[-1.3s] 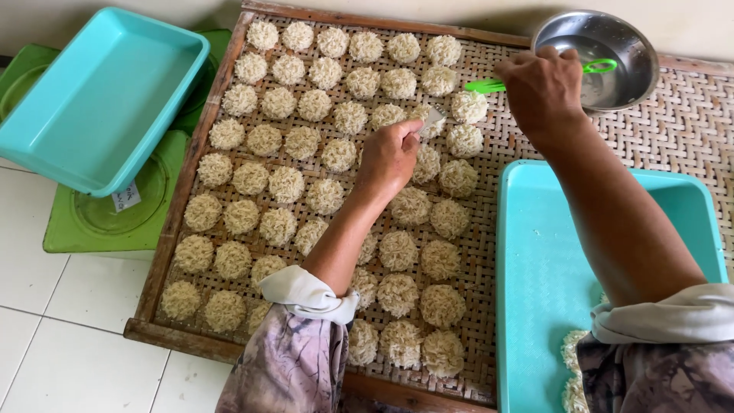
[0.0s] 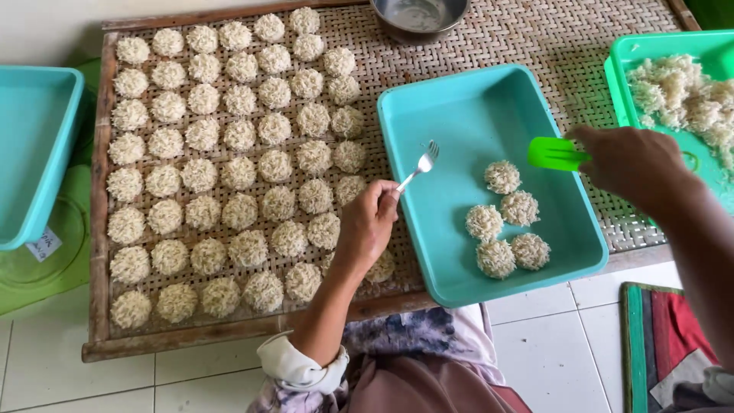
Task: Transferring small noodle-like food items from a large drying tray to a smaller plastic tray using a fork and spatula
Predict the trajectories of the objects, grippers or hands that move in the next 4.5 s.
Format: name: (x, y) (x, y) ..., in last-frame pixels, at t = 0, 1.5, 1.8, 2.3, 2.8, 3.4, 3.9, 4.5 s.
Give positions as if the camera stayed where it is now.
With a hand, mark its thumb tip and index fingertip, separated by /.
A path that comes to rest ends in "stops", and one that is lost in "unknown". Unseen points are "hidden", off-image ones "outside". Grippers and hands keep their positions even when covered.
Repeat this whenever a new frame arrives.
metal fork: (417, 170) (419, 186) (418, 191) (423, 198) (426, 191) (432, 191) stops
green plastic spatula: (568, 156) (524, 160) (555, 157) (555, 192) (530, 193) (543, 164) (548, 155) (537, 163)
round white rice cake: (502, 177) (502, 177) (502, 177) (502, 185) (502, 179) (500, 167) (488, 161) (487, 162)
left hand: (398, 196)/(398, 192) (406, 211)/(403, 205) (404, 215)/(403, 213) (408, 220)/(407, 217) (412, 214)/(410, 213) (418, 214)/(416, 218) stops
right hand: (587, 165)/(577, 134) (544, 160)/(521, 159) (579, 147)/(558, 147) (569, 185)/(557, 186) (556, 186)/(534, 183) (586, 169)/(544, 154) (589, 155)/(553, 148) (556, 171)/(547, 159)

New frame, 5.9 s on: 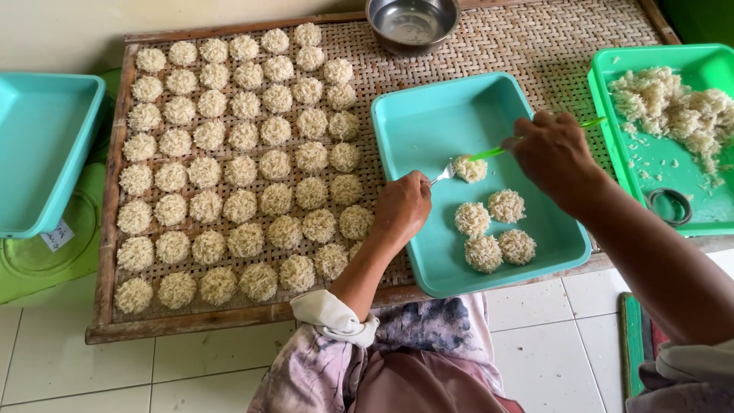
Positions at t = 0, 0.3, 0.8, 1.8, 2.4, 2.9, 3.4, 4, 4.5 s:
metal fork: (440, 177) (442, 178) (438, 176) (443, 176) (440, 175) (392, 127) (245, 74) (242, 87) (244, 90)
green plastic spatula: (502, 149) (516, 156) (519, 164) (527, 175) (511, 170) (473, 123) (356, 36) (347, 38) (346, 19)
round white rice cake: (469, 168) (470, 168) (471, 167) (475, 167) (468, 162) (435, 108) (327, 26) (325, 38) (330, 50)
left hand: (423, 188)/(427, 192) (426, 185)/(424, 190) (422, 187)/(421, 189) (425, 186)/(424, 192) (423, 187)/(422, 192) (371, 143)/(374, 148) (228, 100)/(241, 99) (228, 109)/(237, 107) (227, 111)/(237, 111)
right hand: (541, 150)/(517, 150) (538, 149)/(525, 147) (542, 158)/(530, 154) (551, 178)/(536, 166) (525, 178)/(509, 160) (488, 130)/(473, 112) (366, 42)/(358, 30) (365, 28)/(369, 35) (372, 23)/(371, 7)

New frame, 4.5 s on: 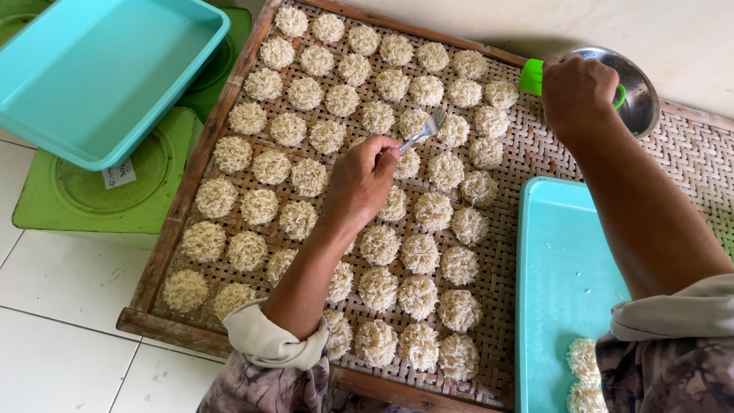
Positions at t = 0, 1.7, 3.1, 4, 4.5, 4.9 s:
metal fork: (420, 134) (508, 253) (564, 347) (595, 374) (589, 351) (569, 332)
green plastic spatula: (537, 78) outside (698, 335) outside outside outside
left hand: (392, 152)/(396, 150) (465, 278)/(468, 273) (530, 360)/(527, 353) (562, 387)/(553, 375) (552, 364)/(557, 359) (539, 345)/(536, 335)
right hand: (567, 96)/(575, 79) outside outside/(707, 324) outside outside outside

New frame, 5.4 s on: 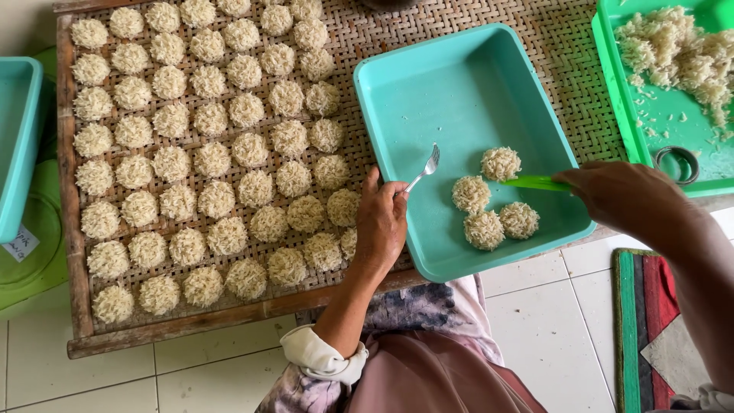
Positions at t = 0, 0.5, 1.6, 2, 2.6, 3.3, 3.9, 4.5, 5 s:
green plastic spatula: (547, 184) (527, 138) (535, 83) (531, 100) (549, 102) (542, 85) (514, 84) (548, 102) (512, 92)
round white rice cake: (500, 164) (489, 119) (489, 100) (490, 100) (491, 101) (491, 100) (489, 103) (488, 104) (472, 74)
right hand: (587, 198)/(560, 181) (574, 152)/(540, 132) (560, 97)/(544, 76) (557, 96)/(540, 95) (588, 98)/(565, 97) (568, 109)/(549, 82) (549, 93)/(522, 85) (591, 97)/(564, 98) (538, 95)/(518, 88)

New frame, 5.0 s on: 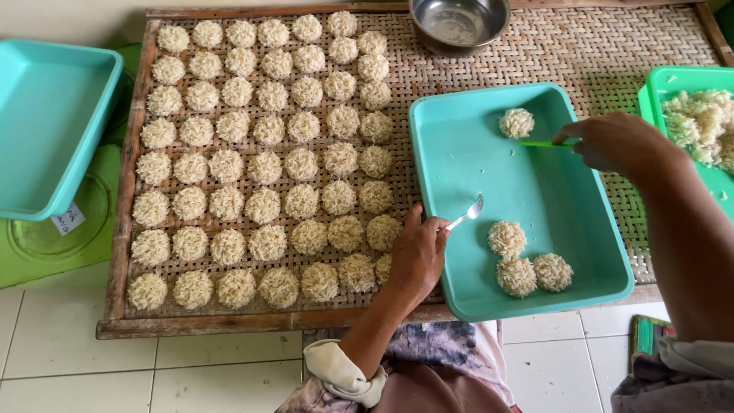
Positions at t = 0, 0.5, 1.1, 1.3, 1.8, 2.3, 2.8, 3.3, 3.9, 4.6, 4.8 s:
green plastic spatula: (554, 143) (541, 109) (539, 119) (552, 133) (583, 128) (551, 108) (526, 114) (530, 124) (526, 135) (568, 120) (572, 124)
round white rice cake: (516, 123) (517, 126) (530, 135) (525, 130) (533, 131) (533, 133) (532, 136) (532, 140) (532, 137) (532, 134) (506, 144)
right hand: (580, 150)/(560, 141) (575, 110)/(551, 100) (563, 112)/(548, 112) (587, 129)/(569, 126) (615, 137)/(606, 128) (581, 119)/(563, 98) (562, 110)/(570, 118) (560, 127)/(568, 126) (559, 141)/(562, 137) (593, 120)/(591, 128) (609, 121)/(581, 106)

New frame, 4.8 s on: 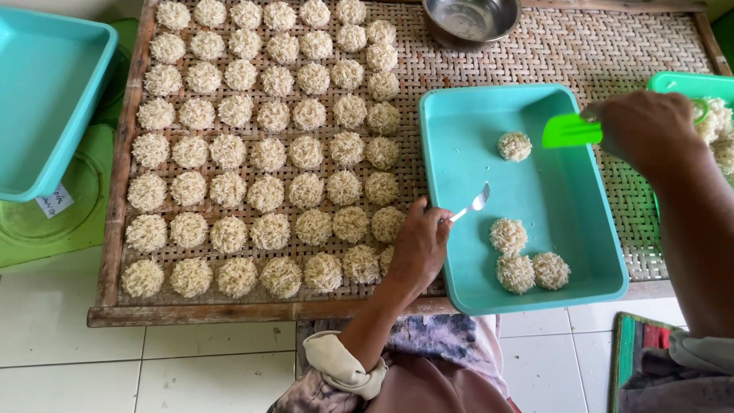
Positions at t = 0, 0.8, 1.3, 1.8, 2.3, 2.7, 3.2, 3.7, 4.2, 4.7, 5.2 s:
metal fork: (471, 205) (479, 165) (475, 160) (468, 160) (463, 159) (459, 159) (398, 80) (259, 50) (233, 51) (233, 58) (236, 62)
green plastic spatula: (580, 130) (582, 158) (543, 160) (544, 170) (544, 156) (519, 164) (502, 89) outside (412, 6) outside outside
round white rice cake: (514, 146) (528, 151) (505, 142) (500, 151) (500, 153) (492, 155) (460, 57) outside (355, 0) (355, 7) (355, 7)
left hand: (449, 223)/(444, 216) (458, 196)/(458, 186) (461, 178)/(460, 171) (456, 176)/(456, 169) (447, 177)/(448, 167) (446, 175)/(446, 167) (375, 103)/(381, 90) (245, 91)/(247, 73) (220, 89)/(221, 71) (220, 95)/(222, 79) (222, 97)/(225, 85)
right hand: (617, 128)/(590, 112) (612, 162)/(592, 153) (570, 171)/(552, 155) (573, 182)/(554, 165) (570, 163)/(551, 148) (542, 170)/(521, 157) (523, 105)/(504, 77) (430, 8)/outside (438, 4)/outside outside outside

